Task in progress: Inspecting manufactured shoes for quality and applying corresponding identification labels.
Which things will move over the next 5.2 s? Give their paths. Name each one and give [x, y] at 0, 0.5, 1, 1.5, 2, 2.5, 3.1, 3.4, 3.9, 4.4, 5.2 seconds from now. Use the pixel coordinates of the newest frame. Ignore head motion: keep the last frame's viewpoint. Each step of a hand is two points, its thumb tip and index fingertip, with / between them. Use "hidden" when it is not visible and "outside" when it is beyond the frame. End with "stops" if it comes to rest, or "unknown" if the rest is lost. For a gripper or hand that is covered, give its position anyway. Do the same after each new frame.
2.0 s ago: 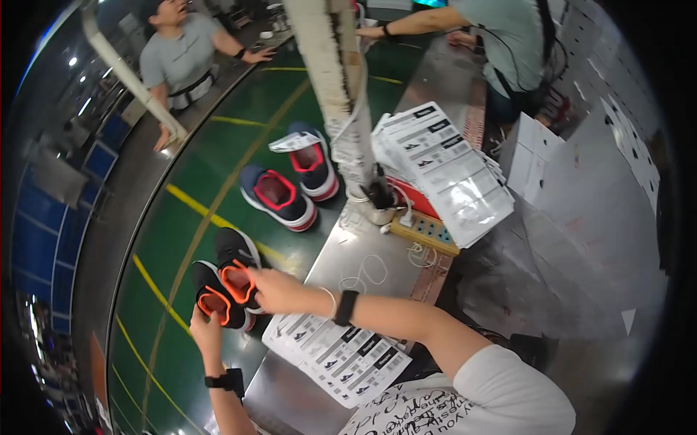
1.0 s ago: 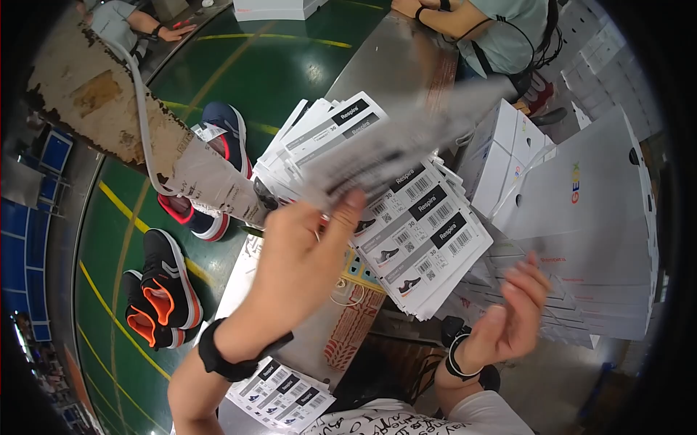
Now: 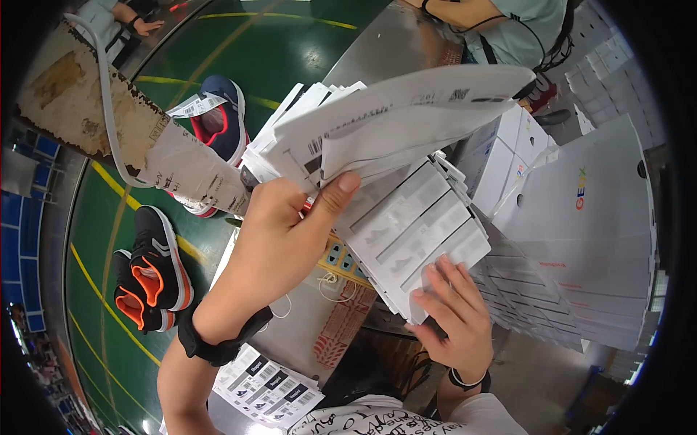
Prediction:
stack of orange-shoe label sheets: [397, 201] [422, 223] [401, 206] [388, 216] [402, 253] [390, 224] [372, 226] [370, 230] [383, 240] [370, 245] [367, 249]
left hand: [346, 181]/[339, 198] [372, 285]/[404, 220] [352, 198]/[352, 184] [362, 265]/[372, 232] [357, 294]/[368, 249] [329, 243]/[310, 254] [290, 231]/[305, 221] [285, 240]/[296, 231] [306, 298]/[308, 274] [303, 303]/[298, 271] [302, 310]/[298, 277]
right hand: [410, 324]/[420, 296] [472, 289]/[484, 272] [470, 324]/[488, 296] [499, 316]/[514, 303] [397, 337]/[408, 323] [482, 265]/[491, 249] [446, 273]/[470, 255] [450, 275]/[468, 268] [473, 267]/[479, 254] [466, 324]/[470, 303] [392, 363]/[393, 354]

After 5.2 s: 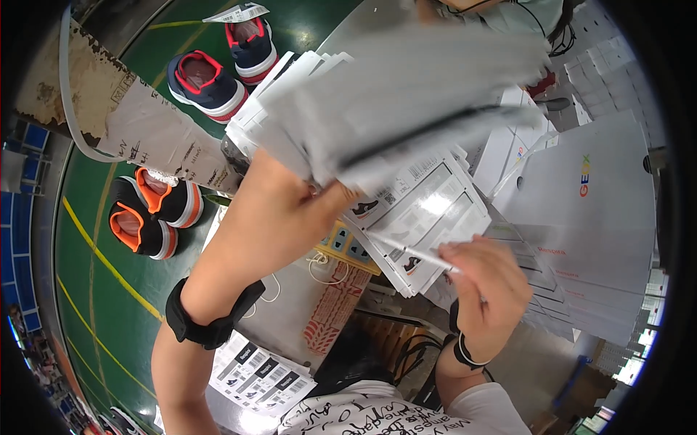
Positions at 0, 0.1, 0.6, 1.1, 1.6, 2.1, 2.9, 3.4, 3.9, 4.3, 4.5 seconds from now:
stack of orange-shoe label sheets: [403, 174] [432, 209] [397, 177] [431, 230] [386, 220] [379, 201] [395, 225] [403, 227] [420, 252] [369, 203] [355, 201]
left hand: [369, 179]/[366, 145] [367, 211]/[379, 169] [364, 188]/[353, 168] [351, 231]/[368, 192] [342, 272]/[362, 235] [292, 193]/[299, 200] [327, 255]/[342, 228] [314, 267]/[352, 233] [345, 279]/[354, 222] [302, 200]/[307, 188] [292, 197]/[301, 191]
right hand: [443, 277]/[449, 258] [460, 249]/[471, 232] [405, 289]/[423, 268] [466, 284]/[487, 271] [500, 339]/[479, 335] [463, 328]/[470, 311] [490, 315]/[505, 298] [472, 262]/[490, 246] [532, 246]/[522, 215] [471, 265]/[480, 249] [402, 333]/[414, 300]

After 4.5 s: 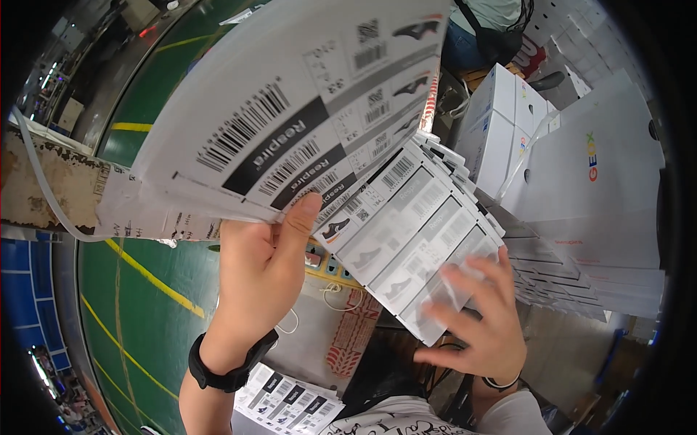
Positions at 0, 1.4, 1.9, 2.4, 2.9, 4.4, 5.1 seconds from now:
stack of orange-shoe label sheets: [381, 196] [413, 241] [384, 215] [394, 216] [406, 239] [282, 372] [304, 348]
left hand: [316, 195]/[325, 191] [338, 264]/[345, 228] [310, 189]/[312, 201] [329, 200]/[326, 199] [177, 311]/[180, 304] [299, 422]/[278, 373] [289, 409]/[262, 378]
right hand: [442, 330]/[452, 294] [571, 211]/[533, 199] [477, 215]/[484, 191] [480, 239]/[497, 230] [486, 264]/[502, 235] outside [381, 381]/[367, 378]

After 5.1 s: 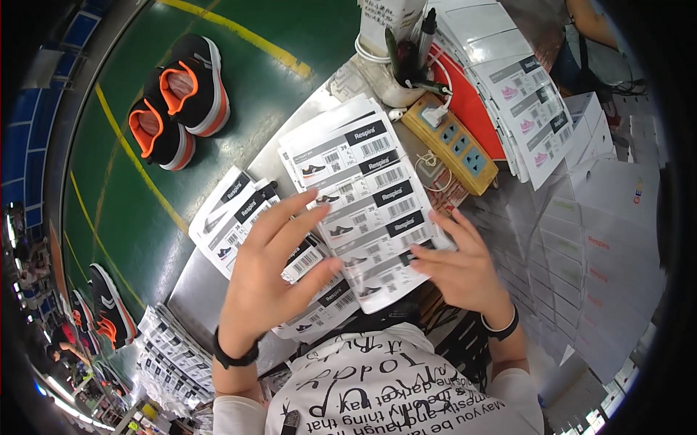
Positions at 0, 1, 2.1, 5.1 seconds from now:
stack of orange-shoe label sheets: [362, 204] [359, 212] [357, 229] [334, 236]
left hand: [339, 268]/[326, 213] [293, 187]/[275, 137] [310, 230]/[253, 154] [267, 291]/[281, 264]
right hand: [428, 270]/[420, 260] [427, 272]/[419, 262] [437, 240]/[445, 235] [222, 13]/outside

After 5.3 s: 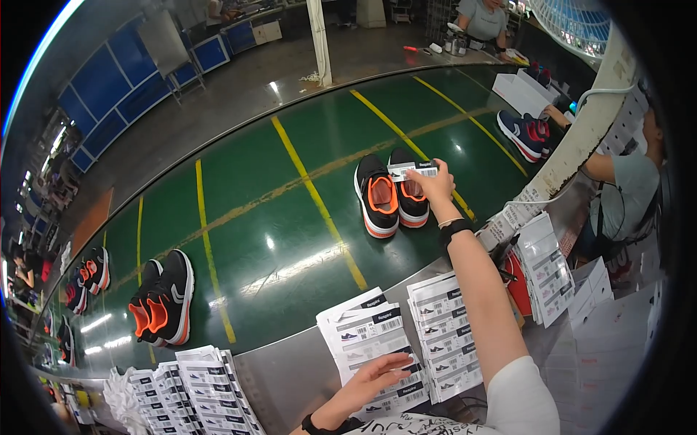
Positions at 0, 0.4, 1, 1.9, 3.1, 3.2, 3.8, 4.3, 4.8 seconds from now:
stack of orange-shoe label sheets: [449, 334] [451, 335] [460, 332] [449, 329] [434, 329] stops
stack of blue-shoe label sheets: [370, 350] [370, 350] [370, 350] [320, 369] [321, 365] [321, 365] [321, 365] [321, 365] [322, 371]
single shoe label: [413, 171] [419, 196] stops
single blue-shoe label sheet: hidden hidden hidden hidden [300, 414] [321, 416] [306, 408] [315, 392] [320, 381]
left hand: [401, 370]/[408, 354] [437, 345]/[419, 325] [439, 378]/[443, 353] [378, 396]/[379, 377] [273, 417]/[258, 389] [298, 416]/[284, 390] [333, 406]/[331, 386] [325, 380]/[305, 360] [323, 379]/[302, 356]
right hand: [415, 172]/[439, 164] [421, 234]/[424, 209] [465, 368]/[482, 338] [483, 342]/[484, 330] [379, 384]/[373, 371] [358, 372]/[351, 364] [331, 378]/[333, 375] [353, 393]/[349, 382] [341, 348]/[336, 315]

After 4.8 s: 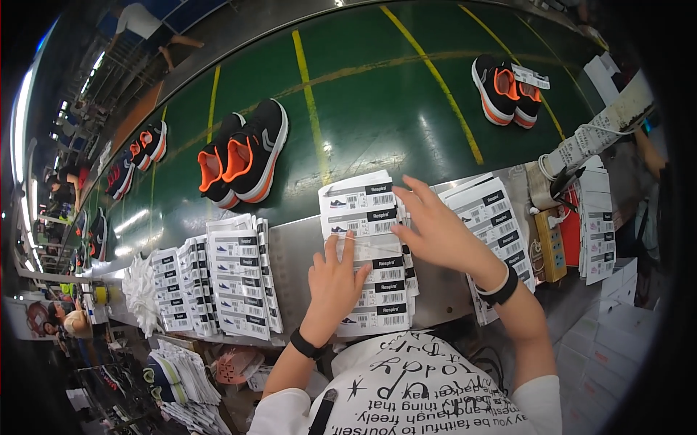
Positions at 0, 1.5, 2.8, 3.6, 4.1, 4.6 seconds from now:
stack of blue-shoe label sheets: [368, 256] [334, 219] [334, 219] [334, 219] [334, 219] hidden
black and orange sneaker: [220, 161] [220, 161] [384, 262] [366, 233] [376, 266] [368, 256]
black and orange sneaker: [257, 150] [267, 144] [438, 273] [420, 238] [437, 275] [449, 267]
left hand: [365, 267]/[350, 235] [265, 177]/[240, 166] [393, 260]/[389, 236] [370, 273]/[363, 241] [355, 302]/[347, 242] [336, 304]/[323, 246]
right hand: [398, 229]/[400, 191] [457, 321]/[463, 287] [437, 250]/[446, 237] [436, 270]/[447, 240] [459, 298]/[467, 259] [483, 313]/[500, 269]

